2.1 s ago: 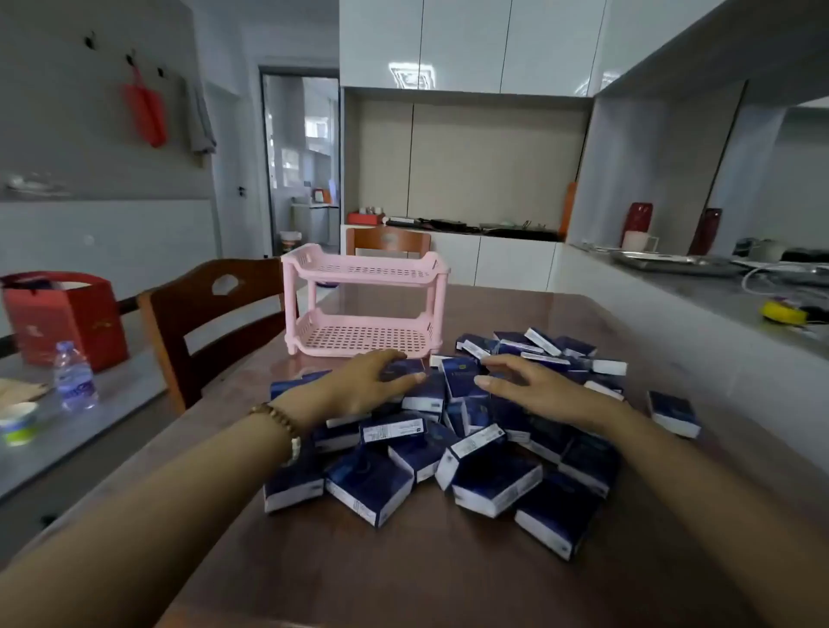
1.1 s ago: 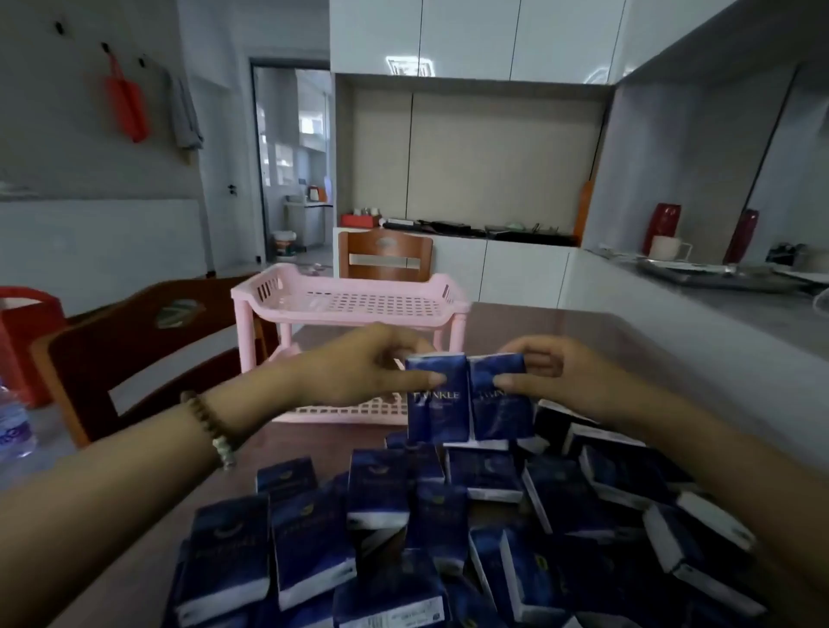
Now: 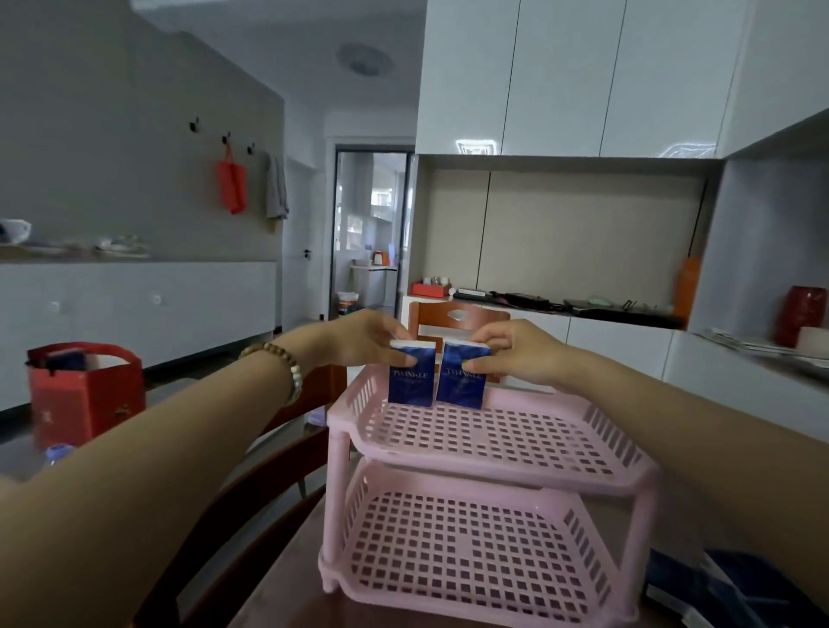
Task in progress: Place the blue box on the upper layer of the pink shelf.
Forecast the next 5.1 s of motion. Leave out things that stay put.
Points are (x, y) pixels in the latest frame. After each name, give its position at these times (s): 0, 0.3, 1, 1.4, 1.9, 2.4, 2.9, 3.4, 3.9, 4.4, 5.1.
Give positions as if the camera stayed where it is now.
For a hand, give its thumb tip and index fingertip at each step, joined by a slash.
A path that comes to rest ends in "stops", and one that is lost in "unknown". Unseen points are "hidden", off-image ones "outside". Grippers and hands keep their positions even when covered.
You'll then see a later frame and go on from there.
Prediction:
blue tissue pack: outside outside outside outside outside outside outside (529, 394) (515, 346) (508, 371) (499, 381)
blue tissue pack: outside outside outside outside outside outside outside (655, 411) (583, 366) (561, 377) (549, 387)
left hand: (411, 358)/(418, 354) (406, 357)/(415, 351) (413, 367)/(415, 340) (418, 344)/(414, 312) outside/(482, 582) outside outside (548, 385)/(554, 371) (527, 329)/(525, 323) (516, 356)/(513, 350) (507, 367)/(505, 350)
right hand: (465, 368)/(462, 351) (454, 375)/(452, 354) (449, 379)/(447, 349) (471, 357)/(466, 311) outside/(539, 617) outside outside (681, 397)/(656, 366) (586, 354)/(579, 336) (561, 368)/(554, 351) (544, 384)/(535, 357)

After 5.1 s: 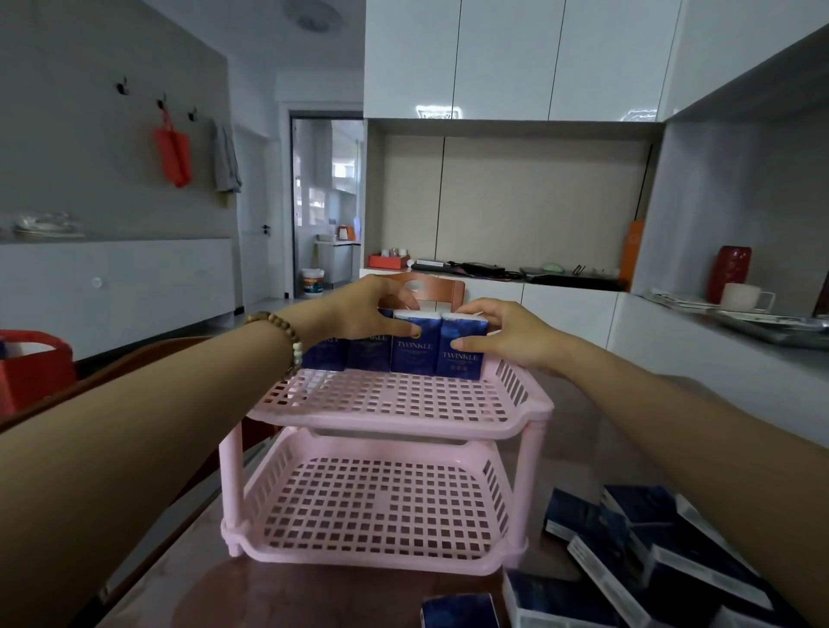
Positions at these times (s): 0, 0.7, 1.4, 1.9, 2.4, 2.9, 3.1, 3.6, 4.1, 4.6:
blue tissue pack: (460, 612) (460, 612) (460, 612) outside outside (454, 514) (412, 465) (326, 309) (317, 337) (320, 345)
blue tissue pack: (557, 602) (557, 602) (557, 602) (550, 601) (558, 600) (550, 488) (517, 445) (426, 334) (389, 336) (372, 347)
left hand: (419, 328)/(420, 312) (416, 329)/(418, 293) outside/(471, 569) outside outside/(470, 627) (487, 542)/(498, 498) (433, 474)/(450, 440) (323, 280)/(340, 281) (308, 323)/(303, 305) (304, 322)/(312, 310)
right hand: (456, 343)/(450, 318) (474, 332)/(469, 293) outside/(544, 588) outside outside/(569, 611) (562, 515)/(542, 451) (502, 465)/(501, 412) (403, 310)/(398, 282) (376, 319)/(379, 297) (371, 329)/(366, 311)

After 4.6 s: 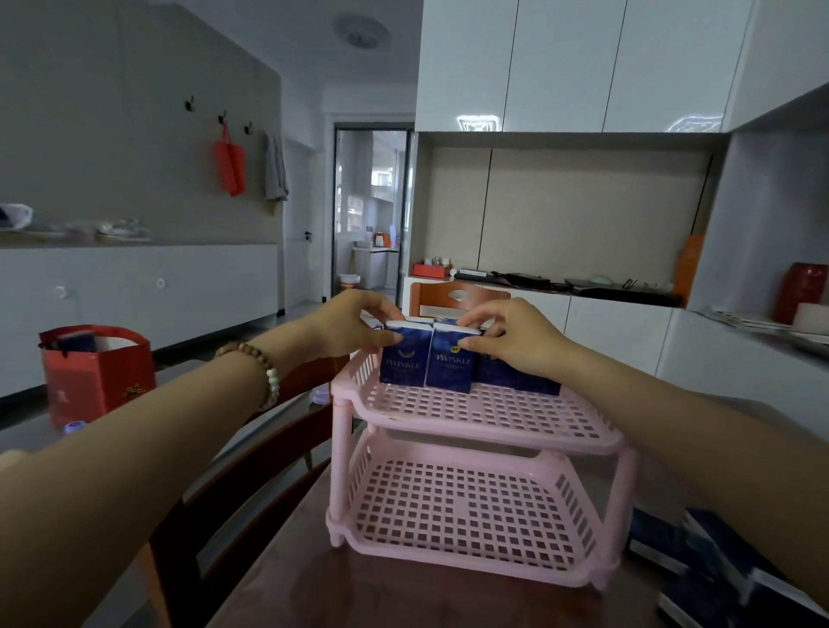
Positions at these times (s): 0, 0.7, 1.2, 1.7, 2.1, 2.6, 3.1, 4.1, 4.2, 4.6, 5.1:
blue tissue pack: (405, 354) (406, 353) (403, 356) (407, 354) (411, 353) (411, 355) (421, 372) stops
blue tissue pack: (452, 357) (451, 357) (451, 359) (456, 359) (458, 359) (459, 360) (468, 373) stops
blue tissue pack: outside outside outside outside outside outside outside outside outside (499, 477) (536, 335)
blue tissue pack: hidden hidden hidden hidden hidden hidden hidden outside outside (635, 516) (627, 338)
left hand: (398, 333)/(403, 321) (399, 339)/(405, 310) (401, 345)/(405, 308) (397, 332)/(393, 317) (396, 336)/(395, 318) (401, 336)/(401, 310) (406, 390)/(403, 354) outside outside (510, 463)/(517, 453) (541, 317)/(540, 307)
right hand: (460, 341)/(454, 324) (454, 343)/(451, 319) (465, 346)/(463, 317) (469, 352)/(466, 324) (465, 356)/(460, 327) (467, 354)/(462, 326) (504, 391)/(492, 345) outside outside (620, 485)/(590, 437) (618, 325)/(621, 299)

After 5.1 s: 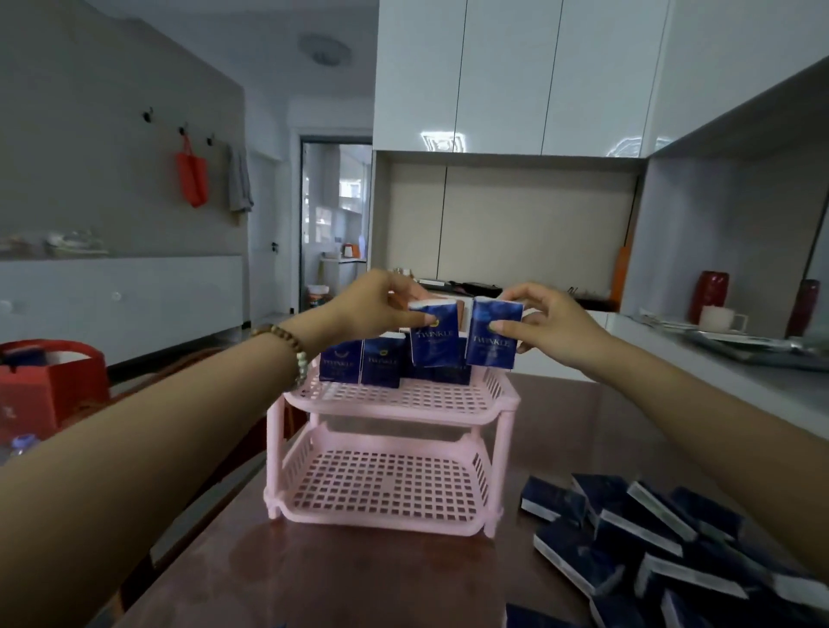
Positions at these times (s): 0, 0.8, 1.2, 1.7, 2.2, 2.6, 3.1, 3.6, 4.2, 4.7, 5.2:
blue tissue pack: (435, 333) (420, 360) (420, 362) (420, 364) (420, 364) (420, 364) (420, 364) (420, 364) hidden hidden hidden
blue tissue pack: (494, 333) (460, 362) (460, 363) (460, 365) (460, 365) (460, 365) (460, 365) (460, 365) hidden hidden hidden
blue tissue pack: (538, 618) (538, 618) (538, 618) (538, 618) (538, 618) outside outside (497, 545) (365, 370) (329, 327) (335, 358)
blue tissue pack: outside outside outside outside outside outside outside (623, 570) (458, 384) (416, 333) (380, 359)
left hand: (432, 318)/(433, 310) (420, 345)/(422, 336) (420, 348)/(420, 326) (422, 351)/(423, 328) (532, 562)/(517, 539) outside outside/(531, 621) (508, 564)/(499, 559) (367, 368)/(375, 337) (329, 323)/(330, 299) (333, 350)/(344, 330)
right hand: (491, 323)/(497, 303) (460, 355)/(464, 335) (460, 355)/(465, 331) (467, 347)/(467, 316) (586, 565)/(563, 527) outside/(607, 610) outside/(616, 602) (608, 567)/(585, 530) (467, 401)/(467, 381) (399, 344)/(404, 315) (383, 354)/(387, 329)

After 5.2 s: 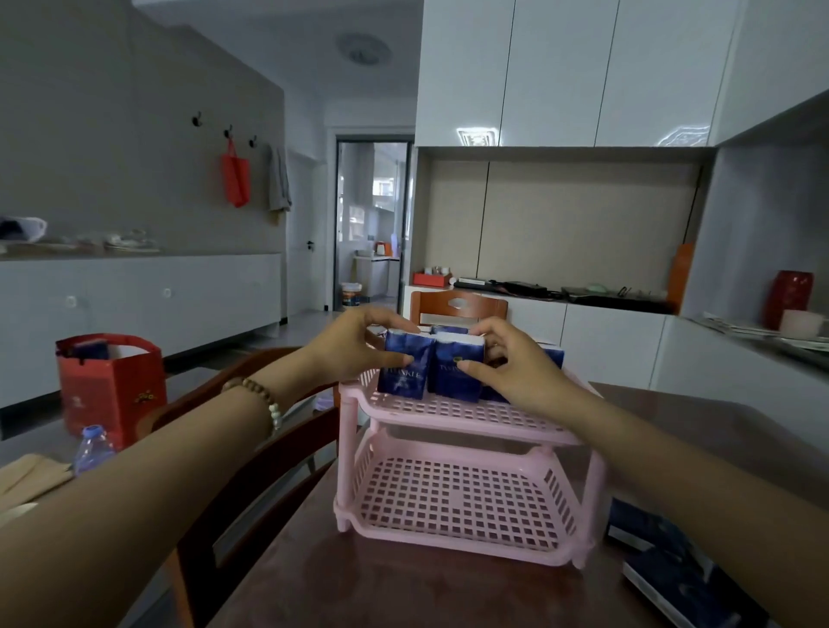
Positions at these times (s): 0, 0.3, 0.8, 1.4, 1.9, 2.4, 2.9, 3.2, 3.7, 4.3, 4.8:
blue tissue pack: (405, 364) (407, 368) (408, 365) (408, 367) (413, 381) stops
blue tissue pack: outside outside outside outside outside outside outside outside (422, 491) (512, 345) (504, 364)
blue tissue pack: outside outside outside outside outside outside outside outside (516, 458) (577, 340) (551, 370)
left hand: (407, 356)/(417, 335) (401, 352)/(410, 340) (398, 347)/(408, 334) (400, 351)/(404, 331) (385, 487)/(390, 449) outside outside outside (422, 468)/(432, 448) (504, 333)/(508, 315) (502, 348)/(504, 327)
right hand: (460, 362)/(462, 334) (455, 364)/(451, 334) (449, 358)/(446, 330) (454, 362)/(450, 320) (454, 506)/(440, 449) outside outside outside (536, 457)/(522, 423) (594, 328)/(594, 309) (561, 358)/(560, 343)

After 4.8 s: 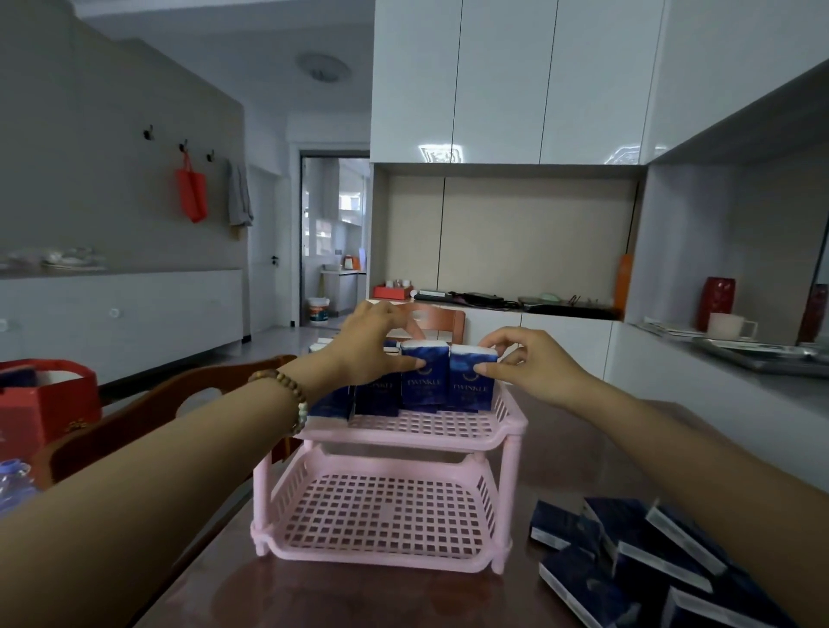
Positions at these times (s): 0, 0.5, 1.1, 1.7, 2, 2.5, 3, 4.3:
blue tissue pack: (424, 374) (418, 382) (420, 385) (422, 394) (422, 394) (422, 394) (422, 394) hidden
blue tissue pack: (471, 378) (463, 387) (465, 388) (468, 399) (468, 399) (468, 399) (468, 399) hidden
blue tissue pack: outside outside outside outside outside outside outside (421, 390)
blue tissue pack: outside outside outside outside outside outside outside (469, 391)
left hand: (421, 358)/(425, 338) (416, 369)/(422, 342) (418, 369)/(422, 337) (435, 472)/(434, 406) outside/(473, 592) outside outside (419, 372)/(419, 361)
right hand: (477, 366)/(476, 352) (469, 374)/(471, 356) (471, 372)/(475, 342) (521, 517)/(495, 433) outside outside outside (469, 369)/(460, 352)

